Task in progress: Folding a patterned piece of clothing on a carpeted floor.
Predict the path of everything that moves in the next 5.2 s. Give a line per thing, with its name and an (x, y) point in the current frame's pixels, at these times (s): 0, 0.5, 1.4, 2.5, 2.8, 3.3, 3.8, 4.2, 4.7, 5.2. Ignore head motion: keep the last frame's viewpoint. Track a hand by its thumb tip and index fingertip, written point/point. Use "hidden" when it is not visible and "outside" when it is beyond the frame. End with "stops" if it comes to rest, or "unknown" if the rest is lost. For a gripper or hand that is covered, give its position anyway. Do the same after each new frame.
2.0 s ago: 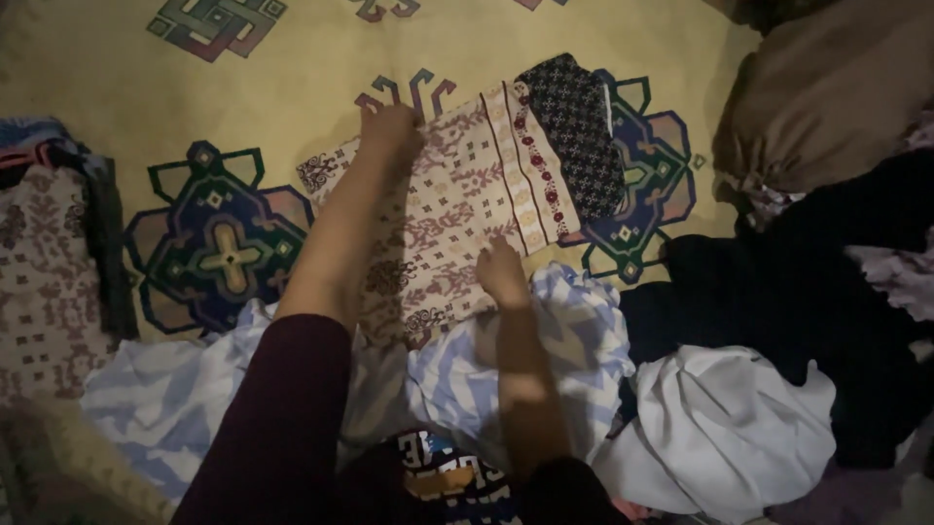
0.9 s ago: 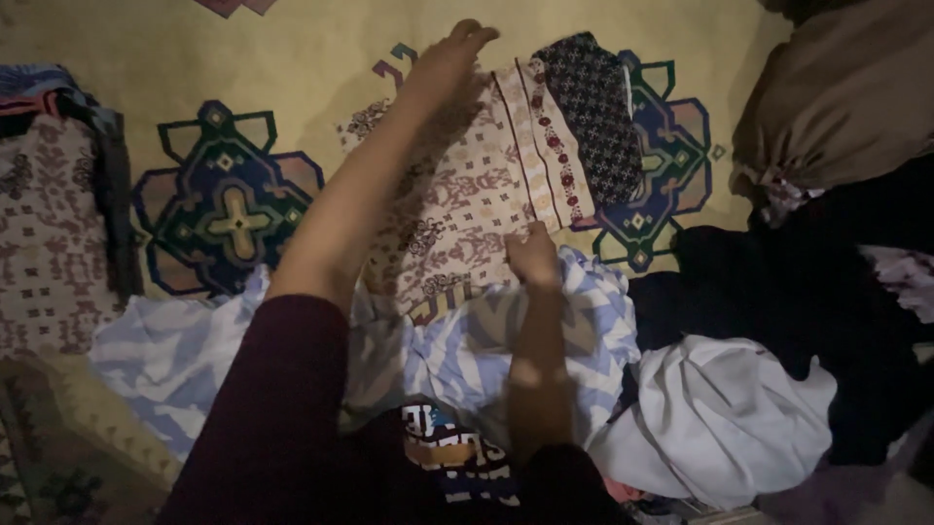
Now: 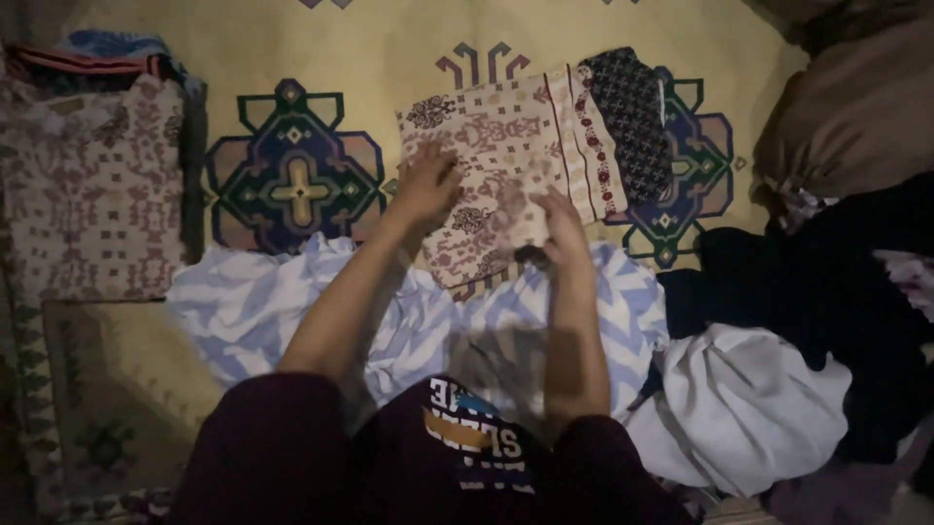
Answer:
cream and maroon patterned garment with black hem: (525, 163) (464, 179) (430, 178) (459, 156) (473, 136) (467, 118) (478, 116) (483, 129) (489, 134) (492, 137)
left hand: (460, 173)/(454, 152) (301, 198)/(303, 186) (248, 241)/(243, 176) (391, 162)/(380, 120) (425, 140)/(399, 114) (383, 171)/(355, 158) (376, 185)/(360, 162) (384, 186)/(364, 167) (390, 191)/(367, 175) (393, 191)/(365, 168)
right hand: (536, 195)/(529, 182) (316, 263)/(308, 238) (417, 146)/(413, 136) (386, 211)/(383, 174) (490, 188)/(492, 197) (486, 190)/(499, 178) (484, 175)/(503, 173) (460, 68)/(465, 60) (439, 81)/(458, 80) (500, 58)/(514, 44)

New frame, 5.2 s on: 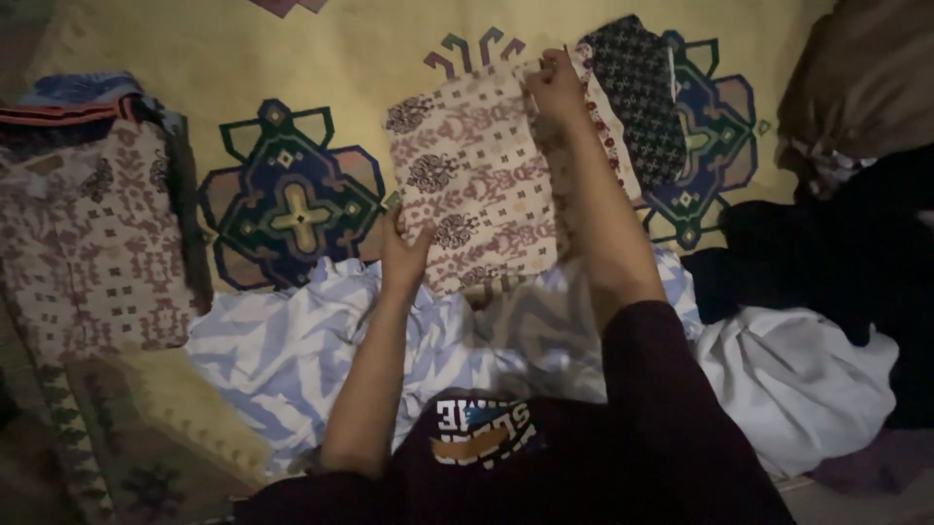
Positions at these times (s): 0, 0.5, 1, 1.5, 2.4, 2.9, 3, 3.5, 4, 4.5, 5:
cream and maroon patterned garment with black hem: (528, 157) (519, 160) (529, 174) (521, 164) (516, 192) (511, 180) (513, 182) (512, 178) (515, 170) (520, 172) (518, 189)
left hand: (431, 226)/(398, 202) (417, 219)/(401, 214) (475, 202)/(457, 157) (469, 264)/(454, 219) (448, 318)/(438, 314) (447, 310)/(424, 274) (444, 298)/(423, 274) (472, 269)/(456, 218) (477, 267)/(457, 214) (416, 222)/(395, 204) (425, 228)/(409, 221)
right hand: (531, 71)/(543, 52) (529, 191)/(537, 191) (532, 213)/(545, 190) (538, 247)/(562, 256) (556, 253)/(552, 231) (548, 230)/(551, 215) (545, 238)/(560, 222) (493, 221)/(499, 184) (452, 176)/(445, 139) (502, 178)/(504, 143) (656, 184)/(680, 183)

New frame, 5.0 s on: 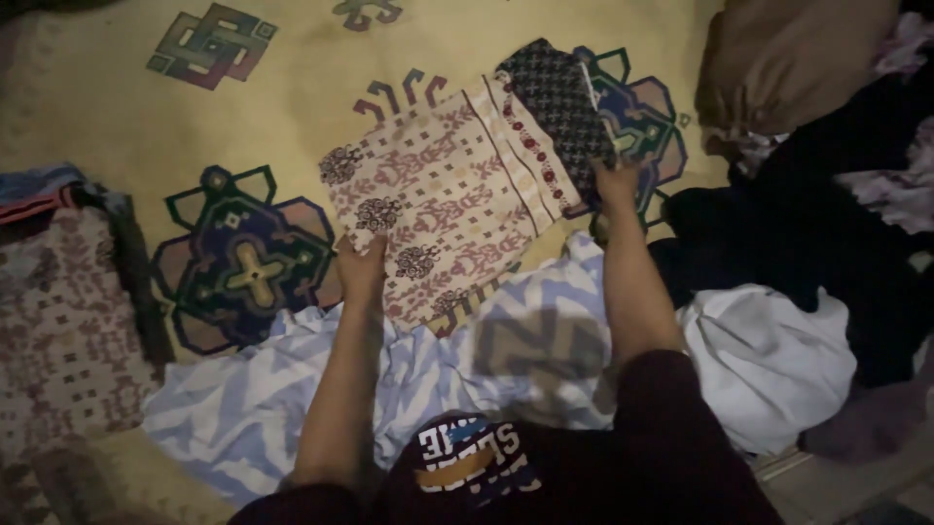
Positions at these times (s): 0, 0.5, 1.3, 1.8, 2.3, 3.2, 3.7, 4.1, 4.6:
cream and maroon patterned garment with black hem: (467, 187) (472, 187) (485, 181) (486, 173) (495, 164) (485, 163) (476, 200) (473, 206) (475, 199)
left hand: (384, 235)/(370, 233) (388, 253)/(367, 216) (431, 200)/(413, 182) (514, 126)/(513, 87) (535, 157)/(524, 117) (489, 239)/(468, 208) (373, 248)/(344, 241) (368, 238)/(363, 235) (389, 252)/(382, 239)
right hand: (594, 160)/(617, 157) (614, 170)/(625, 157) (616, 108)/(627, 88) (581, 42)/(593, 39) (562, 104)/(565, 68) (611, 177)/(631, 160) (482, 224)/(477, 198) (456, 250)/(449, 217) (444, 262)/(433, 226)

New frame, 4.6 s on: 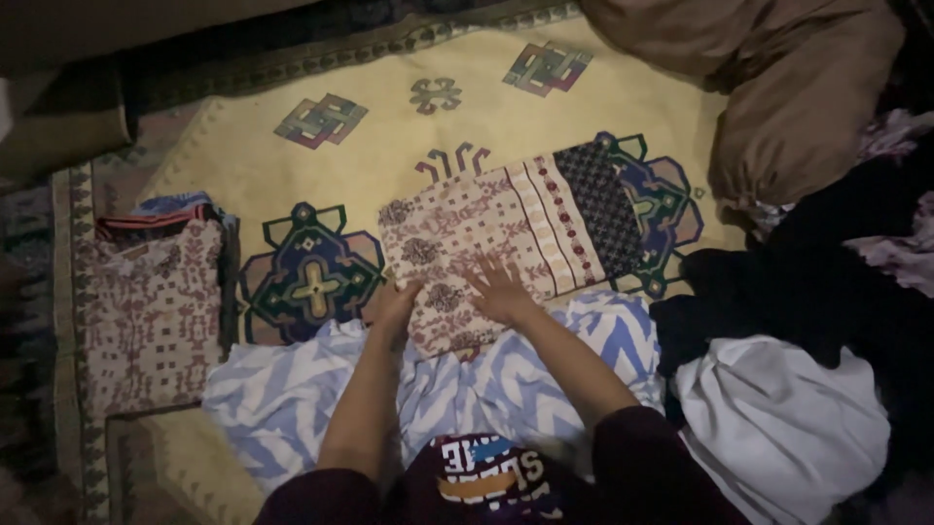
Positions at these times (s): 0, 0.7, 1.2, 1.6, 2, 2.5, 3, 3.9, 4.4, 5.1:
cream and maroon patterned garment with black hem: (504, 245) (516, 244) (528, 228) (563, 209) (573, 213) (569, 206) (478, 228) (451, 236) stops
left hand: (421, 282)/(417, 272) (438, 271)/(415, 260) (490, 233)/(473, 210) (595, 207)/(549, 164) (531, 226)/(514, 211) (529, 215)/(537, 217) (441, 253)/(426, 224) (409, 311)/(400, 286) (401, 305)/(395, 292) (402, 311)/(395, 293)
right hand: (468, 299)/(463, 265) (474, 280)/(467, 261) (513, 227)/(494, 222) (627, 193)/(584, 196) (650, 205)/(631, 204) (625, 204)/(611, 208) (537, 222)/(521, 221) (509, 275)/(519, 263) (438, 322)/(446, 322) (422, 305)/(427, 312)

